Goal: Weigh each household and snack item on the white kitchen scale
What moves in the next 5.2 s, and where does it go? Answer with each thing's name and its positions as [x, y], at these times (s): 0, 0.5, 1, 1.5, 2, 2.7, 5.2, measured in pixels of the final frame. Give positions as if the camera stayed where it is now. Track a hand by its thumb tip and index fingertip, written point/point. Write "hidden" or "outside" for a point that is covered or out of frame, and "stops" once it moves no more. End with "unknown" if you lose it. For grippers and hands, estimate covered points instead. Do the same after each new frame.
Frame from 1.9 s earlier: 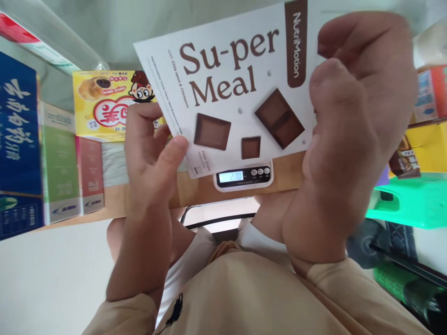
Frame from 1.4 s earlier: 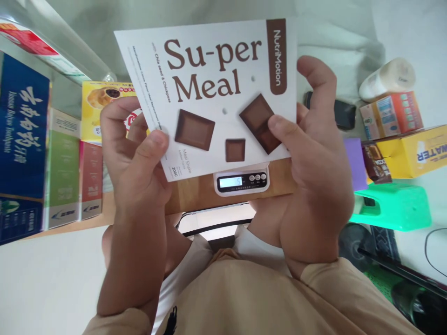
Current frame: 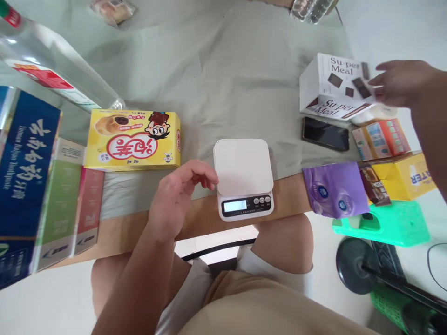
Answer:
yellow cream puff snack box: [133, 140] [133, 140] [133, 140] [161, 147] [170, 116] [251, 161] hidden
left hand: [175, 170]/[215, 185] [164, 189]/[207, 189] [156, 173]/[157, 189] [123, 168]/[111, 158] [78, 213]/[119, 153] [205, 177]/[209, 158] [138, 201]/[185, 169]

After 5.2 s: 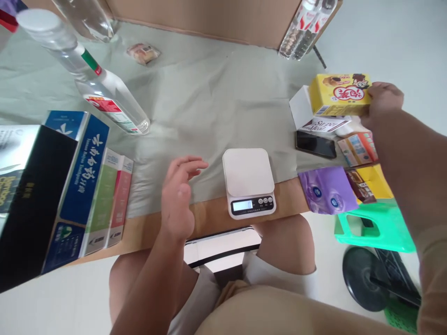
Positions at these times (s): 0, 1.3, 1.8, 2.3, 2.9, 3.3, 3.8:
silver and black R&O toothpaste box: [29, 200] outside [166, 182] [253, 171] [258, 173] [258, 173] [253, 178]

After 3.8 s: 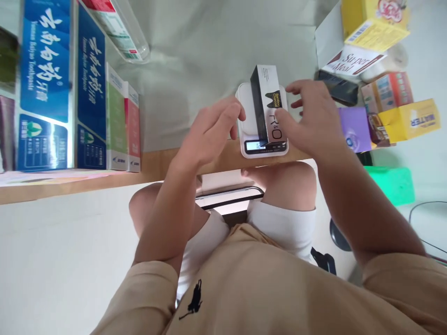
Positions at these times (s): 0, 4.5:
blue Yunnan Baiyao toothpaste box: [61, 88] [265, 92]
left hand: [235, 105]/[242, 125] [296, 93]/[294, 92]
right hand: [277, 113]/[282, 92] [287, 120]/[274, 100]

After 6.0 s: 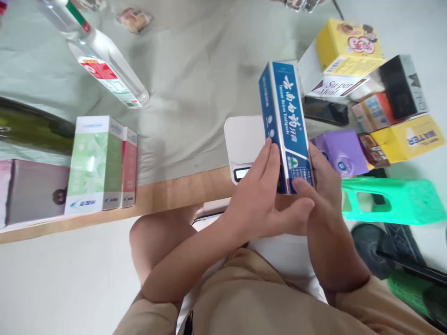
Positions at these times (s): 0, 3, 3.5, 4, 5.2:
blue Yunnan Baiyao toothpaste box: [285, 126] hidden hidden [433, 59] [433, 59]
green toothpaste box: [94, 165] [77, 145] [181, 138] [256, 133] [251, 129]
left hand: [315, 204]/[283, 144] [56, 141]/[93, 145] unknown

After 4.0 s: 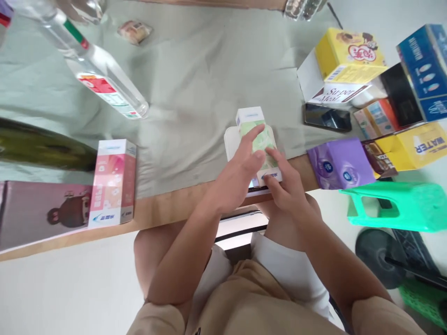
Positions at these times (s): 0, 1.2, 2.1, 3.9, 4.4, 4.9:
green toothpaste box: [258, 144] [253, 138] outside hidden [410, 146] [410, 146]
pink toothpaste box: [113, 182] [113, 182] [113, 182] [123, 165] [190, 155] [261, 144]
left hand: [266, 145]/[271, 127] [269, 164]/[230, 183] [260, 153]/[225, 173] [125, 170]/[121, 175] unknown
right hand: [263, 176]/[261, 151] [247, 159]/[256, 131] outside unknown

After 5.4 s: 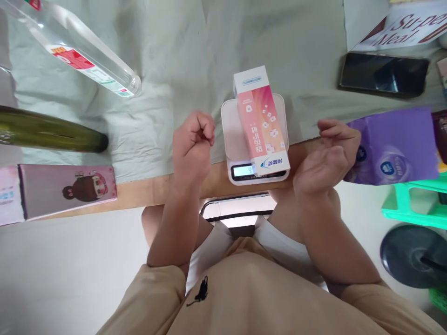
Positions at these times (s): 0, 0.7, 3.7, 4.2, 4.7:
pink Wooden Glass box: [59, 190] [59, 190] [77, 160] [266, 109] [288, 83]
left hand: [217, 135]/[207, 143] [217, 126]/[222, 140] unknown
right hand: [333, 148]/[317, 138] [259, 158]/[263, 140] [49, 239]/outside [263, 161]/[297, 75] [328, 145]/[328, 103]

